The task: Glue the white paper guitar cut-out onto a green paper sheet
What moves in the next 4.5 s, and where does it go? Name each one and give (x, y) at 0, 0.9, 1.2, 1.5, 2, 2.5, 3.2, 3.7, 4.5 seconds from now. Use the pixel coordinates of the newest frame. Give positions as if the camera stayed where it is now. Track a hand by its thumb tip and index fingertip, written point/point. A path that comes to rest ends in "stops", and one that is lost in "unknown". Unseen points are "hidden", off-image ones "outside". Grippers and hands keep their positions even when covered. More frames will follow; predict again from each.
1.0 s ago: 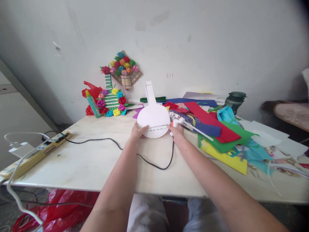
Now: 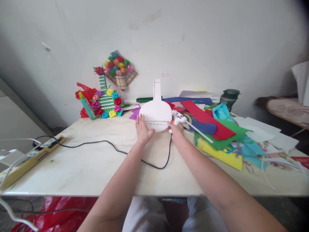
white paper guitar cut-out: (155, 114) (155, 111) (154, 111) (140, 106) (150, 107) (157, 111) (149, 121) stops
left hand: (152, 130)/(144, 115) (144, 127)/(142, 114) (142, 126)/(142, 113) (143, 119)/(140, 115) (149, 120)/(152, 117) (147, 120)/(154, 119) (137, 121)/(138, 121) stops
right hand: (168, 122)/(172, 121) (168, 120)/(173, 118) (168, 119)/(173, 116) (173, 116)/(175, 116) (170, 117)/(174, 115) (171, 119)/(175, 117) (167, 123)/(170, 119) (173, 121)/(172, 123) (171, 127)/(172, 132)

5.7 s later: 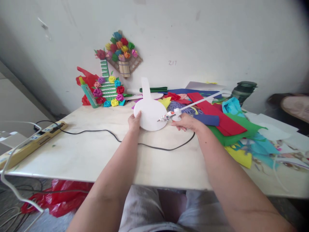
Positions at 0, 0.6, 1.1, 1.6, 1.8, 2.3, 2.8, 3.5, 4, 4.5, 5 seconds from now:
white corded hot glue gun: (172, 115) (173, 115) (173, 115) (172, 116) (171, 116) (170, 115) (169, 116) (168, 116) (168, 116) (168, 116) (176, 108)
right hand: (171, 125)/(176, 125) (171, 125)/(175, 124) (170, 125)/(174, 125) (170, 125)/(173, 124) (170, 125)/(173, 124) (170, 125)/(172, 125) (169, 125)/(172, 125) (169, 125)/(171, 125) (168, 126)/(170, 125) (168, 126)/(170, 125) (172, 118)/(178, 119)

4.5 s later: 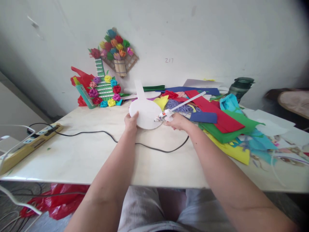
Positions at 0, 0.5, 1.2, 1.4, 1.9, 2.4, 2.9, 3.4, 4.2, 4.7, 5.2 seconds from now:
white corded hot glue gun: (165, 115) (173, 106) (170, 109) (169, 111) (168, 113) (168, 113) (167, 114) stops
right hand: (166, 125)/(167, 124) (169, 117)/(175, 117) (168, 119)/(172, 120) (166, 122)/(171, 122) (164, 123)/(171, 124) (165, 123)/(170, 123) (165, 124)/(168, 123) (164, 125)/(169, 124) (164, 125)/(168, 124) stops

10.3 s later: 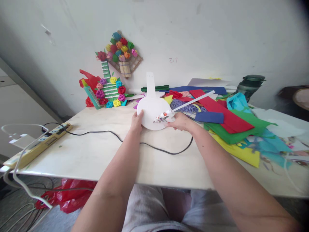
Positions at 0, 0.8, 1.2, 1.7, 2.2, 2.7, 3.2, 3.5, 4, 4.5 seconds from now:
right hand: (166, 126)/(170, 125) (165, 126)/(169, 125) (165, 126)/(168, 125) (164, 125)/(167, 124) (163, 125)/(166, 125) (163, 125)/(165, 124) (163, 126)/(165, 124) (164, 125)/(166, 123) (167, 120)/(169, 119) (165, 122)/(169, 122)

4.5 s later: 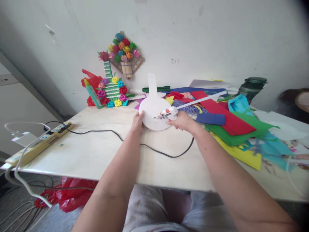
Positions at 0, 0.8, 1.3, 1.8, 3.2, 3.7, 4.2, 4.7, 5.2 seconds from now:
white corded hot glue gun: (168, 113) (166, 116) (166, 117) (166, 116) (165, 117) (164, 117) (163, 118) stops
right hand: (167, 123)/(170, 123) (165, 126)/(167, 125) (165, 127)/(166, 125) (165, 126)/(167, 125) (164, 127)/(166, 125) (163, 127)/(165, 125) stops

